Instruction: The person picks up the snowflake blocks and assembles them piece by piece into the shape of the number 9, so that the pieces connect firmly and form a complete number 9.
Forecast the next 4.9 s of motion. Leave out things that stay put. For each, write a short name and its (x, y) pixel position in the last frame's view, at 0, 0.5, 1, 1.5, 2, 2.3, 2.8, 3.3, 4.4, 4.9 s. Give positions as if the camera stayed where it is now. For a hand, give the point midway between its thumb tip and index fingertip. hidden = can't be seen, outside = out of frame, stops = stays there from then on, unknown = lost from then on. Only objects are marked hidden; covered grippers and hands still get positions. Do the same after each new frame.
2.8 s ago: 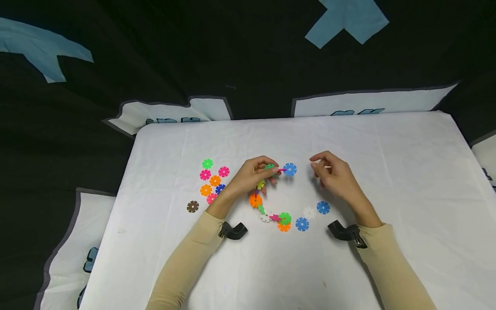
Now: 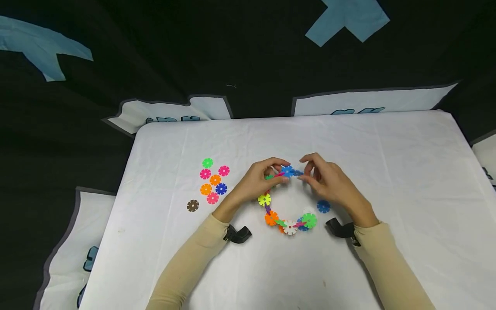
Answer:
multicolored snowflake block assembly: (281, 203) (276, 200) (270, 197) (272, 199) (276, 202) (277, 202) (277, 202) (278, 203) (271, 200) (271, 198)
blue snowflake block: (296, 173) (288, 172) (285, 172) (287, 175) (289, 176) (289, 177) (288, 178) (287, 179) (279, 176) (276, 172)
blue snowflake block: (323, 206) (322, 205) (319, 191) (301, 177) (299, 176) (299, 177) (297, 178) (296, 179) (288, 177) (286, 172)
white snowflake block: (310, 212) (310, 212) (310, 212) (310, 212) (310, 212) (310, 212) (310, 212) (310, 212) hidden (313, 190)
left hand: (282, 172) (274, 171) (272, 169) (275, 173) (277, 174) (277, 173) (278, 174) (278, 175) (271, 173) (271, 174)
right hand: (296, 172) (316, 204) (312, 190) (296, 178) (292, 175) (292, 175) (289, 176) (289, 176) (299, 212) (302, 193)

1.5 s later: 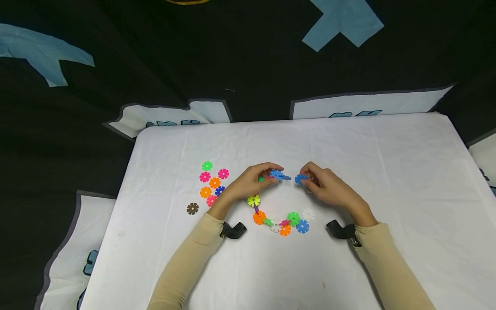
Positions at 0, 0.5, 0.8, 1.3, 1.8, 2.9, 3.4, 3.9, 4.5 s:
blue snowflake block: (285, 177) (287, 178) (287, 179) (287, 180) (286, 181) (278, 178) stops
blue snowflake block: (300, 179) (298, 178) (298, 179) (296, 180) (294, 181) (286, 179) stops
white snowflake block: (308, 214) (308, 214) (308, 214) (308, 214) (308, 214) hidden (311, 192) (301, 190) (295, 181)
right hand: (295, 180) (291, 177) (291, 177) (288, 178) (287, 178) (298, 214) (301, 195) (295, 186) (291, 182)

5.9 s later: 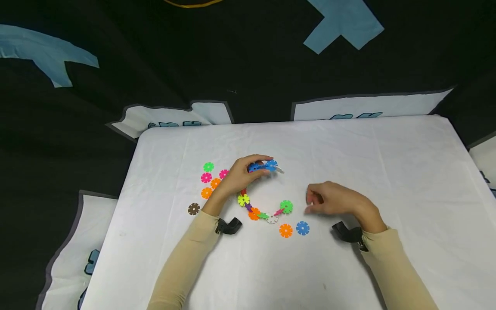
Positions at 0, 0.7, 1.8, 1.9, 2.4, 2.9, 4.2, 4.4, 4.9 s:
multicolored snowflake block assembly: (263, 193) (261, 192) (266, 197) (267, 198) (269, 200) (269, 201) (275, 203) (274, 201) (271, 204)
blue snowflake block: (271, 165) (270, 165) (275, 172) (275, 173) (275, 175) (272, 176) (273, 174) (269, 172) (265, 179)
white snowflake block: (280, 171) (279, 171) (283, 177) (284, 179) (284, 180) (282, 181) (282, 178) (278, 176) (274, 179)
orange snowflake block: (286, 230) (301, 199) (301, 191) (302, 189) (302, 180) (293, 183) (290, 180) (287, 176) (281, 180)
blue snowflake block: (302, 227) (302, 227) (302, 227) (302, 227) (302, 227) (302, 227) (302, 227) (305, 200) (308, 185)
left hand: (266, 166) (264, 165) (269, 172) (269, 174) (271, 175) (272, 176) (272, 174) (270, 173) (274, 177)
right hand: (299, 206) (301, 203) (298, 192) (298, 190) (295, 178) (285, 181) (293, 181) (302, 199) (301, 188)

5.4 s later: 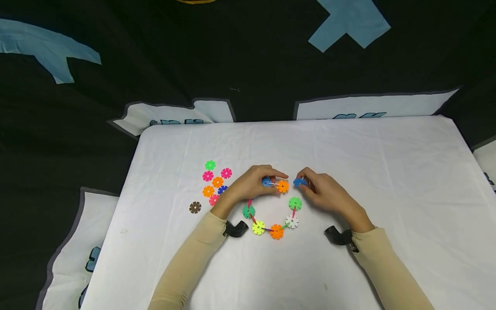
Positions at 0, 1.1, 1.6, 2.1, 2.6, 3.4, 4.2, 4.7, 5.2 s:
multicolored snowflake block assembly: (272, 207) (274, 208) (279, 208) (277, 205) (277, 207) (280, 205) (285, 209) (285, 207) (290, 203)
blue snowflake block: (267, 182) (266, 180) (268, 180) (265, 181) hidden hidden (265, 198) (267, 197) (269, 196)
orange snowflake block: (283, 186) (282, 182) (283, 180) (277, 177) (277, 180) (277, 180) (280, 182) (280, 180) (279, 177)
blue snowflake block: (300, 183) (292, 184) (293, 182) (286, 179) (287, 182) (287, 184) (288, 188) (288, 185) (287, 180)
right hand: (292, 184) (285, 187) (285, 184) (298, 207) (293, 197) (297, 189) (293, 188) (293, 185) (295, 177)

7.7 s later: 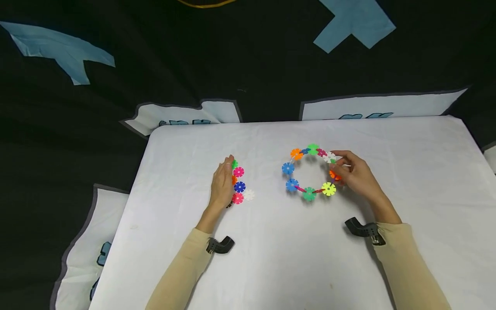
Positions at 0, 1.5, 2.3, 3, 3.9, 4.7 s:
multicolored snowflake block assembly: (312, 172) (315, 169) (323, 160) (318, 161) (286, 181) (260, 190)
blue snowflake block: (290, 177) (293, 174) (300, 163) (294, 164) hidden hidden
blue snowflake block: (288, 169) (291, 166) (299, 154) (292, 155) (263, 176) (243, 179)
white snowflake block: (292, 161) (296, 158) (304, 146) (298, 147) hidden hidden
orange snowflake block: (296, 154) (300, 151) (309, 140) (303, 140) (270, 161) (257, 169)
blue snowflake block: (305, 152) (309, 148) (319, 137) (313, 137) (279, 159) (265, 170)
dark blue snowflake block: (239, 187) (243, 186) (272, 186) (283, 186) (301, 190) (301, 191)
green snowflake block: (235, 164) hidden (273, 169) (280, 168) hidden (294, 163)
magenta snowflake block: (239, 171) (246, 176) (269, 176) (280, 176) (292, 169) (292, 169)
magenta snowflake block: hidden (221, 175) (220, 176) hidden (286, 176) (286, 176)
orange snowflake block: (235, 180) hidden (245, 175) hidden (290, 186) (290, 186)
pink snowflake block: (238, 198) hidden (292, 199) stops
brown snowflake block: (229, 204) hidden (281, 202) stops
white snowflake block: (249, 195) hidden (299, 195) stops
left hand: (225, 160) (248, 174) (247, 170) (282, 175) (269, 174) (247, 184)
right hand: (324, 159) (327, 156) (338, 149) (334, 150) (297, 169) (295, 193)

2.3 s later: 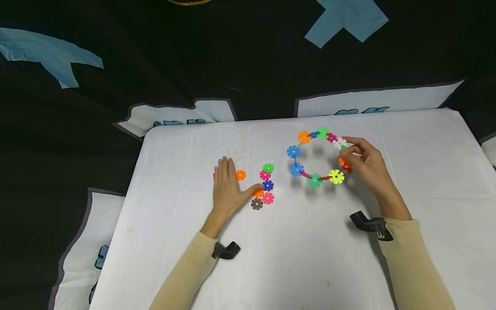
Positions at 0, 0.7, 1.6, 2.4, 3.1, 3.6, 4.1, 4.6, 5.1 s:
multicolored snowflake block assembly: (319, 158) (313, 159) (282, 179) (256, 189) (254, 188) (256, 188) stops
blue snowflake block: (294, 152) (287, 153) (258, 176) (238, 178) (235, 173) stops
orange snowflake block: (304, 138) (298, 138) (265, 160) (252, 168) hidden hidden hidden hidden hidden
blue snowflake block: (314, 134) (308, 135) (273, 157) (260, 169) hidden hidden hidden hidden hidden
dark blue snowflake block: (268, 185) (278, 185) (296, 188) (297, 190) (301, 182) (290, 185) (288, 185) stops
green snowflake block: (268, 168) (276, 167) hidden (289, 161) stops
magenta snowflake block: (265, 175) (276, 174) (287, 167) stops
magenta snowflake block: (215, 176) hidden (282, 175) stops
orange snowflake block: (240, 175) hidden (285, 184) stops
left hand: (243, 170) (278, 174) (264, 173) (242, 183) (267, 183) (271, 184) (271, 183) (271, 186) (271, 187)
right hand: (333, 146) (329, 147) (292, 167) (291, 192) (291, 185) (283, 186) (282, 186) (281, 189) (280, 193)

